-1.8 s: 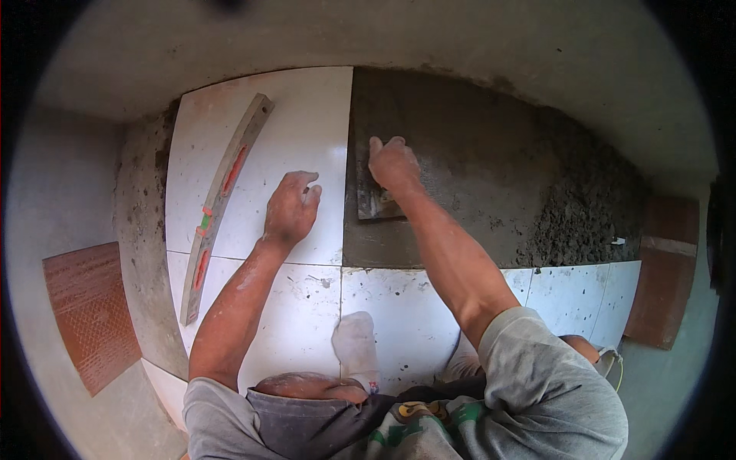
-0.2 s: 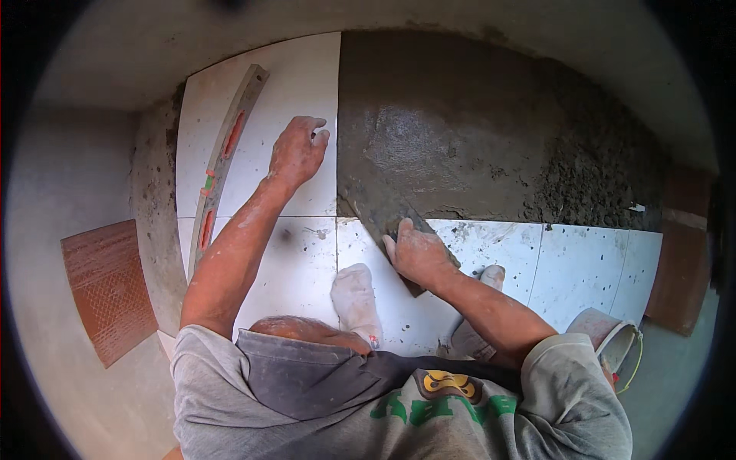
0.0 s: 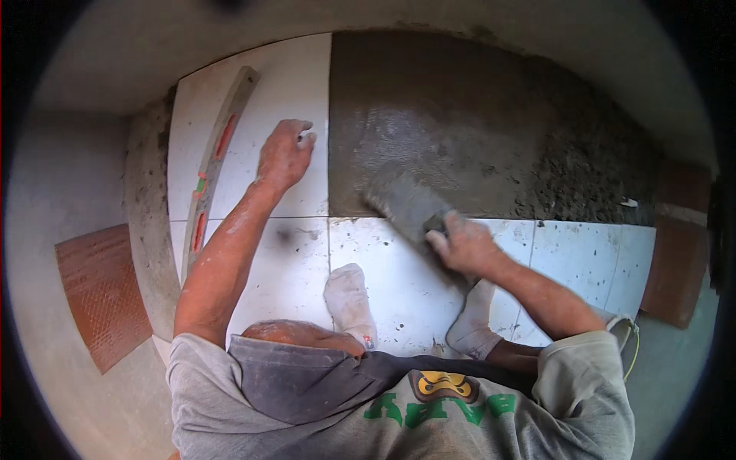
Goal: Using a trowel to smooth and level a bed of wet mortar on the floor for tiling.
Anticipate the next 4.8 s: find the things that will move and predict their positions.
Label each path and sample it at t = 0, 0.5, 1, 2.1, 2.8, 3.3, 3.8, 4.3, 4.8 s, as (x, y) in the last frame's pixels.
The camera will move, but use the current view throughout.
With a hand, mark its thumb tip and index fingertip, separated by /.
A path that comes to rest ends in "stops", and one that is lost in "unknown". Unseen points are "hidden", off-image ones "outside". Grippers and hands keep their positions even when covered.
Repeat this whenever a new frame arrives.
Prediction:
rectangular notched steel trowel: (423, 224) (612, 121) (481, 130) (562, 130) (531, 124) (538, 109) (516, 115) (532, 112) (493, 106)
left hand: (308, 138)/(305, 127) (319, 156)/(316, 143) (326, 173)/(322, 161) (325, 165)/(323, 151) (364, 135)/(360, 122) (341, 151)/(339, 141) (351, 130)/(348, 120) (334, 138)/(332, 129) (365, 113)/(363, 104)
right hand: (433, 236)/(450, 219) (593, 156)/(609, 159) (480, 142)/(492, 138) (570, 122)/(579, 129) (535, 104)/(536, 124) (547, 97)/(547, 113) (522, 103)/(526, 122) (535, 101)/(539, 121) (500, 101)/(512, 107)

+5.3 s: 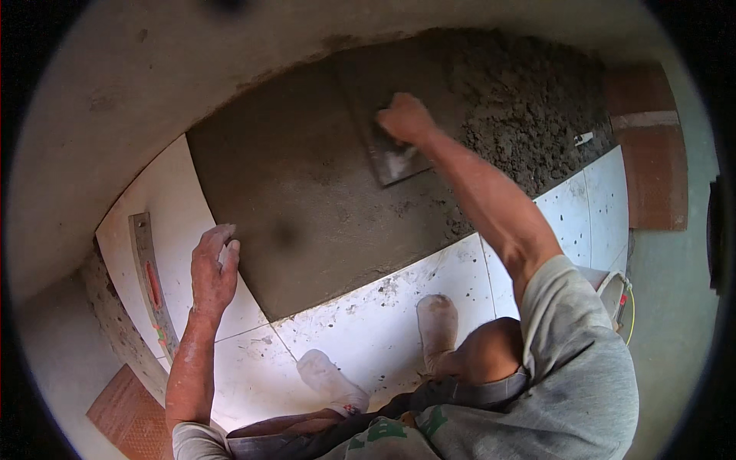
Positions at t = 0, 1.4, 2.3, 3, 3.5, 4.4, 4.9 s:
rectangular notched steel trowel: (383, 121) (441, 153) (417, 185) (508, 205) (534, 227) (467, 167) (443, 174)
left hand: (233, 247)/(231, 233) (241, 239)/(237, 224) (226, 256)/(223, 237) (242, 255)/(236, 235) (236, 268)/(231, 248) (239, 274)/(234, 256) (234, 257)/(231, 242)
right hand: (387, 115)/(391, 118) (453, 152)/(456, 155) (423, 182)/(439, 177) (516, 193)/(518, 208) (520, 251)/(535, 248) (472, 170)/(476, 170) (453, 181)/(458, 172)

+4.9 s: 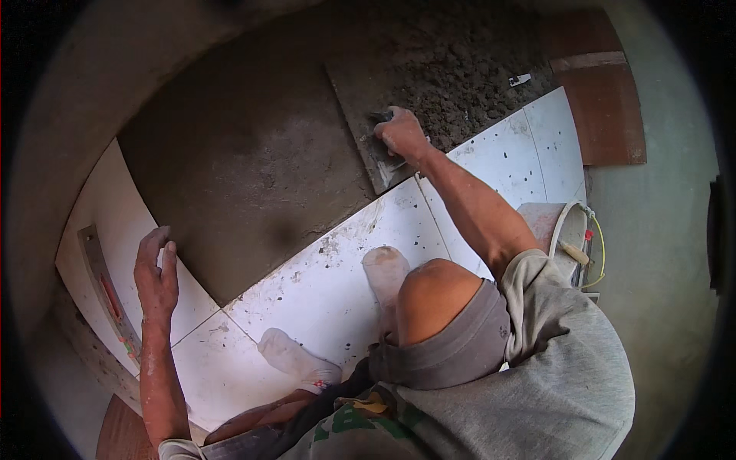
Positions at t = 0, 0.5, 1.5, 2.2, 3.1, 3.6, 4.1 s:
rectangular notched steel trowel: (368, 127) (278, 190) (336, 145) (256, 182) (440, 214) (458, 166) (446, 174)
left hand: (168, 245)/(165, 232) (171, 250)/(167, 234) (163, 259)/(161, 244) (157, 267)/(153, 249) (171, 253)/(167, 236) (169, 260)/(165, 242) (177, 267)/(171, 251)
right hand: (378, 130)/(384, 122) (291, 186)/(299, 175) (347, 153)/(349, 143) (270, 175)/(281, 158) (450, 220)/(463, 218) (462, 155)/(477, 164) (458, 179)/(470, 180)

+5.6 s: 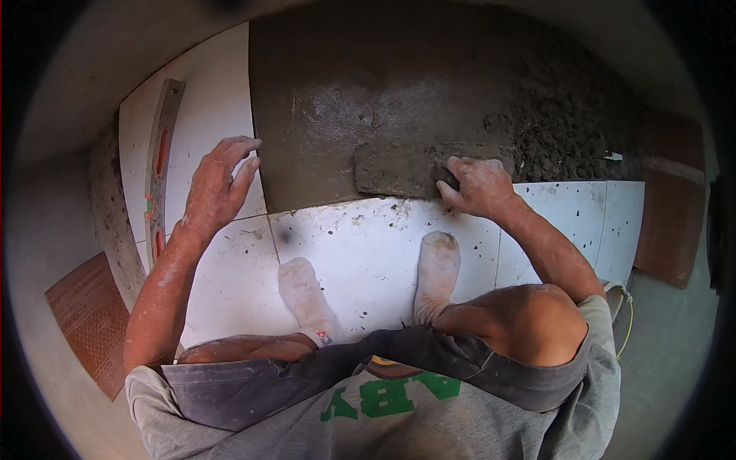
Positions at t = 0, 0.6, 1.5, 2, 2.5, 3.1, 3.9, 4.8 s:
rectangular notched steel trowel: (431, 169) (464, 165) (481, 105) (403, 106) (518, 95) (410, 30) (611, 136) (580, 183)
left hand: (251, 160)/(253, 144) (263, 170)/(263, 153) (263, 173)/(263, 157) (275, 172)/(274, 157) (270, 153)/(270, 137) (272, 163)/(271, 149) (291, 153)/(291, 140) (379, 65)/(381, 71)
right hand: (447, 184)/(459, 172) (477, 176)/(477, 159) (488, 119)/(498, 111) (399, 118)/(409, 110) (513, 84)/(524, 91) (407, 37)/(414, 39) (615, 138)/(603, 147) (397, 137)/(423, 54)

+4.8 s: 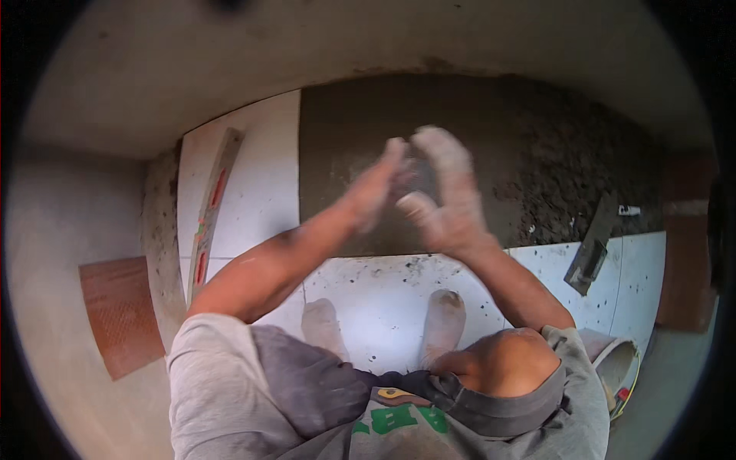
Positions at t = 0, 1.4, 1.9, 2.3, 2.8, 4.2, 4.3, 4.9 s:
plastic bucket with yellow handle: (608, 366) (608, 366) (577, 345) (586, 377) (573, 387) (583, 343) stops
wooden-handled scoop trowel: (618, 355) (618, 355) (549, 342) (582, 377) (504, 397) (608, 287) (542, 251) (385, 161)
left hand: (397, 146)/(406, 148) (520, 211)/(503, 209) (553, 318)/(546, 281) (581, 365)/(596, 348) (584, 393)/(593, 379) (406, 65)/(400, 76) (373, 59)/(369, 70) (240, 83)/(249, 94)
right hand: (400, 206)/(423, 140) (565, 343)/(570, 328) (554, 368)/(561, 359) (581, 388)/(589, 379) (503, 404)/(502, 405) (580, 338)/(585, 317) (526, 301)/(530, 285) (399, 181)/(405, 180)

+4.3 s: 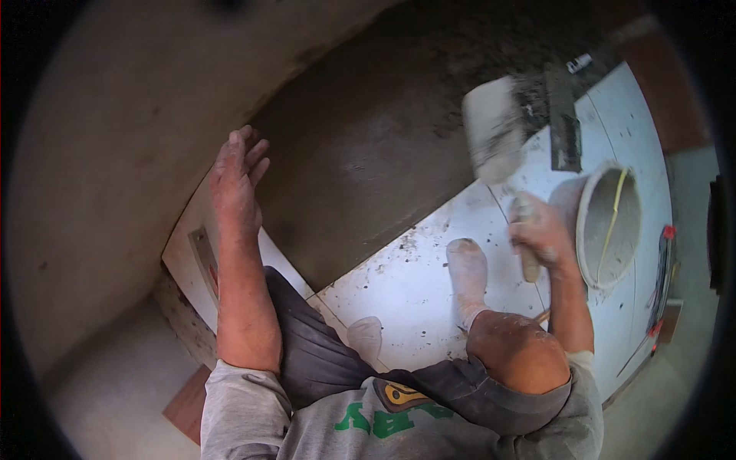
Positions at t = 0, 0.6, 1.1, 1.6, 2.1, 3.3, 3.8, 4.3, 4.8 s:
plastic bucket with yellow handle: (596, 224) (596, 224) (596, 224) (596, 224) (603, 223) (618, 235) (605, 225) stops
wooden-handled scoop trowel: (504, 167) (321, 174) (398, 171) (584, 180) (606, 220) (605, 256) (638, 256) (420, 207) (327, 191)
left hand: (233, 134)/(243, 132) (163, 229)/(177, 222) (209, 182)/(218, 179) (472, 141)/(444, 125) (585, 213)/(586, 182) (611, 209)/(608, 197) (393, 90)/(369, 90) (184, 181)/(191, 176) (166, 243)/(170, 237)
right hand: (510, 230)/(509, 208) (341, 189)/(347, 181) (421, 202)/(426, 196) (588, 250)/(586, 226) (603, 238)/(602, 235) (603, 281)/(600, 282) (630, 291)/(629, 284) (446, 234)/(446, 224) (346, 206)/(343, 190)

